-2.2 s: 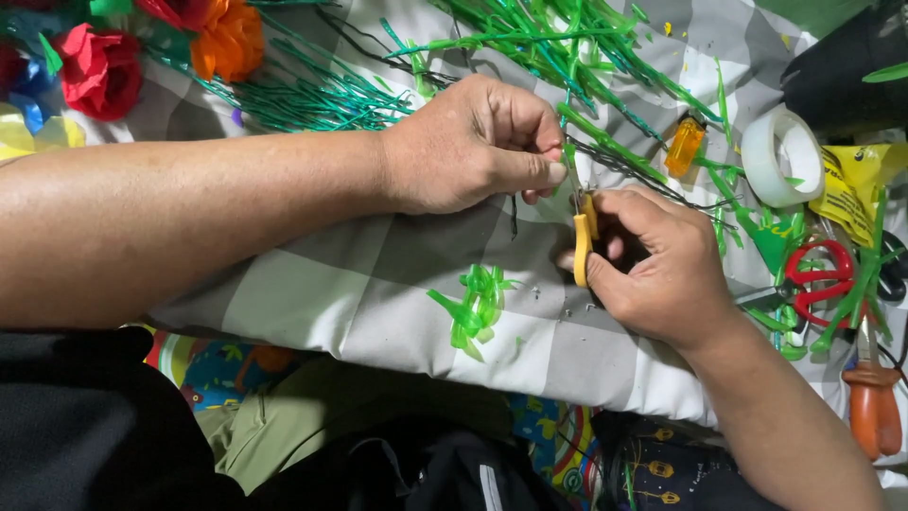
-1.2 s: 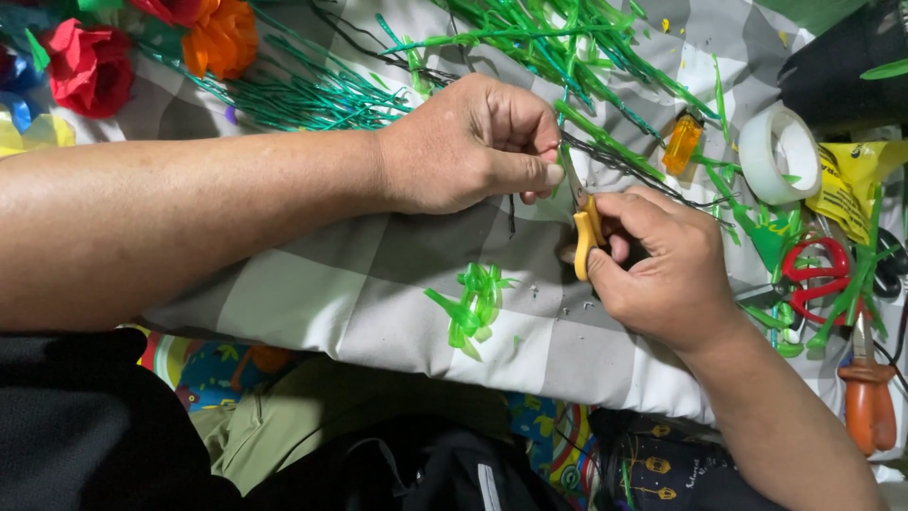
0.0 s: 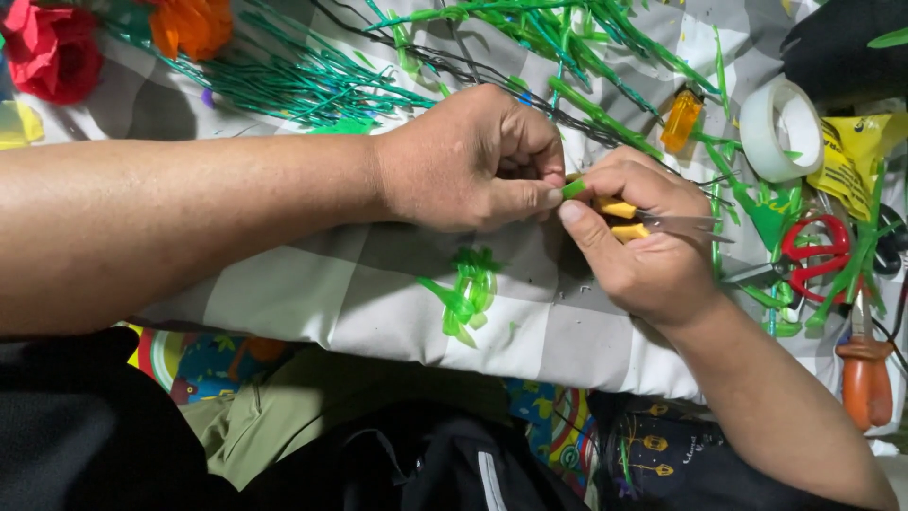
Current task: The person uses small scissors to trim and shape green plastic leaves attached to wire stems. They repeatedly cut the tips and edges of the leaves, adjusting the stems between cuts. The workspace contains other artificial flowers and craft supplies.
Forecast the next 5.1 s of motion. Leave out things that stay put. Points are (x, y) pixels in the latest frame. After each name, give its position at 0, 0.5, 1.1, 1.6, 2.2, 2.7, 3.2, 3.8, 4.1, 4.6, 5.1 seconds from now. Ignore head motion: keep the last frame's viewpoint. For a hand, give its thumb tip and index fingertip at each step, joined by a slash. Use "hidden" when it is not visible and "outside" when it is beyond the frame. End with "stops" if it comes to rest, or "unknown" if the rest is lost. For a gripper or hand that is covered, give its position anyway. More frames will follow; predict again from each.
small yellow-handled scissors: (638, 221) (633, 225) (619, 232) (611, 236) (618, 237) (645, 219) (634, 230) (659, 216) (655, 217) (658, 224) (642, 236)
small green plastic leaf: (572, 189) (567, 206) (563, 215) (559, 204) (554, 190) (561, 197) (552, 192) (562, 176) (576, 194) (574, 201) (563, 216)
left hand: (556, 197)/(546, 200) (551, 211)/(542, 211) (552, 221)/(533, 221) (557, 222)/(536, 224) (564, 170)/(540, 176) (573, 193)/(554, 193) (576, 166)/(558, 176) (572, 205)/(561, 205) (566, 212)/(552, 213) (566, 212)/(553, 215) (564, 206)/(558, 221)
right hand: (566, 201)/(580, 204) (566, 205)/(574, 216) (566, 216)/(571, 222) (563, 224)/(574, 235) (575, 215)/(570, 226) (575, 192)/(578, 163) (573, 191)/(578, 193) (604, 181)/(606, 169) (585, 197)/(576, 172) (583, 201)/(580, 187) (565, 208)/(583, 215)

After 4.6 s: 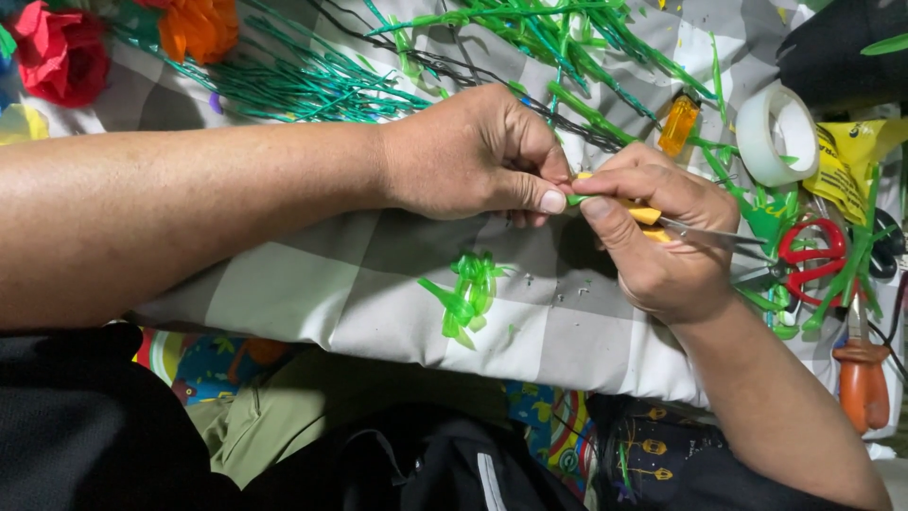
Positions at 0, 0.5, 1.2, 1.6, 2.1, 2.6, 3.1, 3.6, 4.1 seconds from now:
small yellow-handled scissors: (658, 223) (643, 235) (651, 231) (648, 224) (655, 213) (651, 218) (656, 214) (647, 219) (663, 220)
small green plastic leaf: (576, 200) (565, 215) (579, 209) (593, 196) stops
left hand: (568, 211)/(555, 214) (566, 205)/(560, 221) (559, 220)/(550, 221) (573, 206)/(561, 203) (574, 207)/(567, 198) (570, 201)/(554, 209) (572, 204)/(562, 220) (573, 216)/(563, 216) (577, 206)/(554, 207)
right hand: (585, 200)/(582, 186) (567, 208)/(585, 214) (571, 199)/(588, 198) (576, 202)/(588, 190) (592, 193)/(599, 195) (585, 199)/(582, 186) (587, 198)/(585, 189) (581, 200)/(578, 191) (595, 201)/(598, 186)

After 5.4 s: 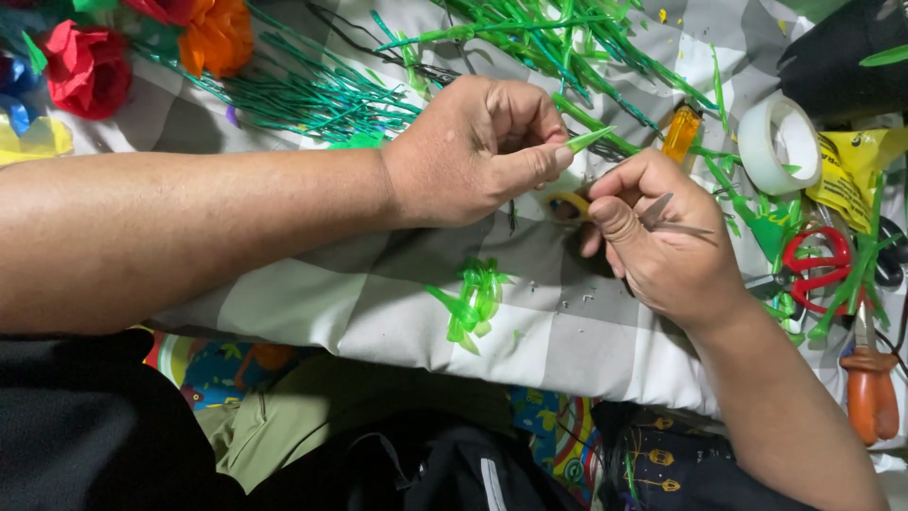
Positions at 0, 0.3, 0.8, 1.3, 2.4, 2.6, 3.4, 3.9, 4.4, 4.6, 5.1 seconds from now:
small yellow-handled scissors: (631, 220) (620, 205) (657, 202) (665, 210) (613, 239) (608, 236) (701, 187) (600, 240) (627, 207) (609, 238) (603, 241)
small green plastic leaf: (587, 139) (587, 134) (591, 138) (598, 152) (601, 182) (596, 184) (594, 186) (584, 192) (591, 166) (593, 162) (578, 187)
left hand: (568, 154)/(551, 163) (569, 146)/(552, 159) (570, 154)/(554, 164) (576, 163)/(560, 174) (580, 185)/(563, 194) (580, 184)/(562, 191) (575, 194)/(557, 206) (574, 190)/(559, 197) (571, 178)/(550, 187) (571, 175)/(556, 183) (567, 180)/(546, 191)
right hand: (596, 204)/(599, 197) (584, 201)/(581, 179) (651, 181)/(622, 183) (650, 204)/(632, 228) (603, 221)/(603, 187) (599, 219)/(596, 180) (702, 144)/(715, 94) (591, 222)/(588, 189) (623, 177)/(631, 144) (600, 217)/(598, 139) (586, 203)/(585, 180)

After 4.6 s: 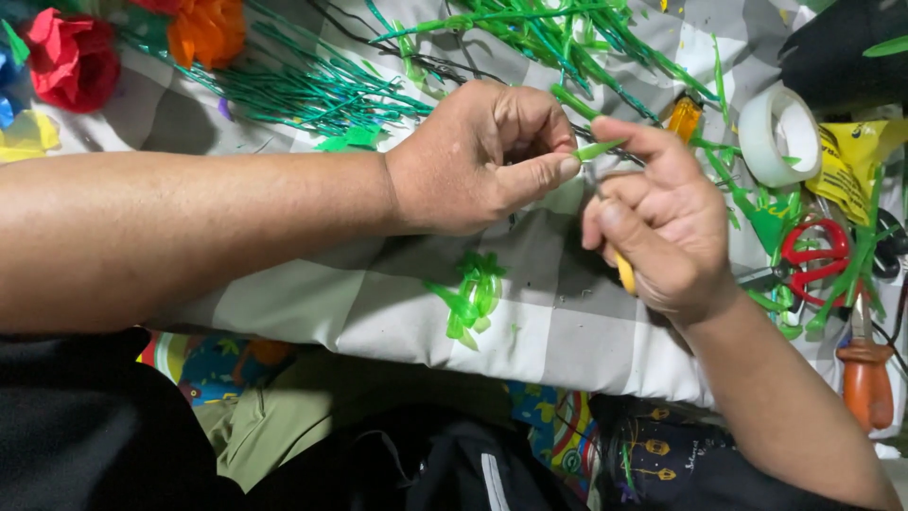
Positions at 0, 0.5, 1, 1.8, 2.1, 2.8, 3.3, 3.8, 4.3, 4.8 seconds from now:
small yellow-handled scissors: (611, 227) (605, 230) (599, 233) (623, 203) (618, 184) (614, 244) (605, 252) (608, 253) (608, 253) (600, 248)
small green plastic leaf: (596, 149) (580, 174) (588, 164) (589, 129) (588, 131) (599, 150) (600, 175) (603, 180) (606, 183) (594, 187)
left hand: (574, 162)/(558, 171) (569, 167)/(548, 179) (573, 170)/(557, 177) (573, 145)/(555, 150) (572, 143)/(555, 153) (579, 162)/(564, 167) (582, 185)/(569, 186) (580, 187)/(569, 190) (580, 189)/(566, 193) (570, 183)/(556, 188)
right hand: (602, 205)/(600, 126) (589, 192)/(588, 167) (588, 212)/(587, 145) (628, 182)/(638, 179) (613, 198)/(640, 166) (614, 208)/(605, 194) (591, 234)/(597, 187) (595, 232)/(599, 176) (595, 228)/(600, 181) (585, 221)/(593, 183)

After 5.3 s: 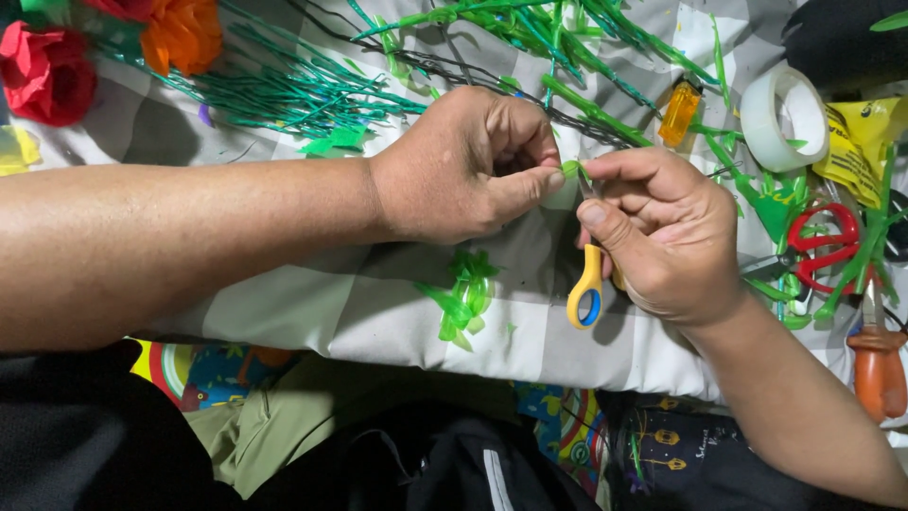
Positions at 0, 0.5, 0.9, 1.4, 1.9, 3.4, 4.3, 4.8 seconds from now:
small yellow-handled scissors: (596, 238) (634, 223) (593, 245) (588, 241) (610, 231) (601, 245) (628, 236) (591, 249)
small green plastic leaf: (575, 169) (582, 154) (583, 168) (570, 184) (574, 171) (580, 177) (571, 170) (560, 189)
left hand: (555, 175)/(540, 181) (558, 165)/(539, 174) (562, 176)/(547, 177) (556, 178)/(541, 184) (550, 180)/(535, 186) (554, 188)/(539, 187) (548, 176)/(530, 184) (549, 194)/(533, 203)
right hand: (584, 207)/(587, 171) (627, 183)/(643, 132) (572, 220)/(575, 166) (569, 215)/(574, 178) (597, 200)/(604, 163) (581, 220)/(577, 155) (606, 197)/(614, 149) (569, 227)/(566, 180)

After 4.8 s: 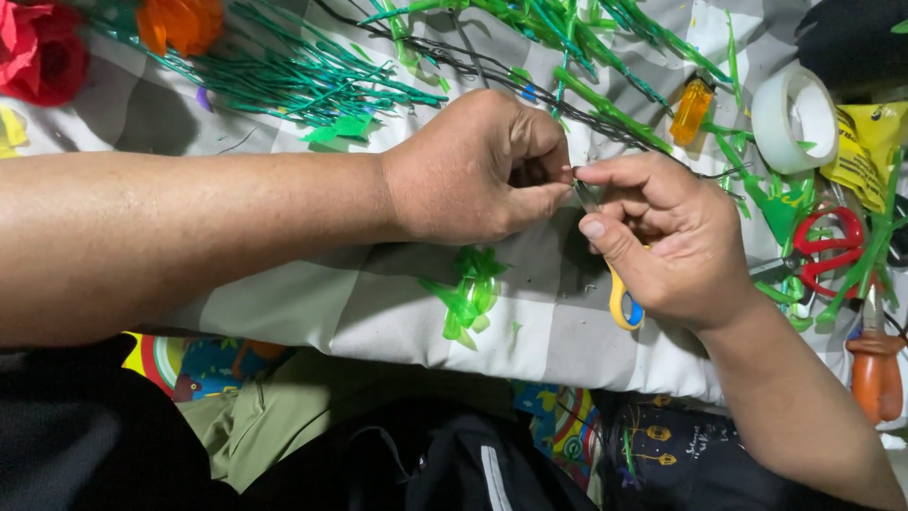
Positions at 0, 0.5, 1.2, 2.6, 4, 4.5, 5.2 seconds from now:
small yellow-handled scissors: (607, 246) (646, 228) (604, 242) (628, 208) (604, 169) (654, 161) (601, 230)
small green plastic leaf: (579, 185) (590, 164) (591, 165) (586, 120) (583, 201) (590, 192) (593, 145)
left hand: (568, 189)/(552, 198) (572, 175)/(554, 183) (574, 172)/(557, 179) (572, 135)/(550, 142) (553, 205)/(546, 204) (567, 195)/(558, 193) (580, 156)/(560, 159)
right hand: (586, 222)/(584, 175) (632, 186)/(650, 118) (585, 216)/(587, 167) (623, 172)/(643, 168) (608, 175)/(636, 134) (673, 148)/(693, 129) (600, 192)/(608, 140)

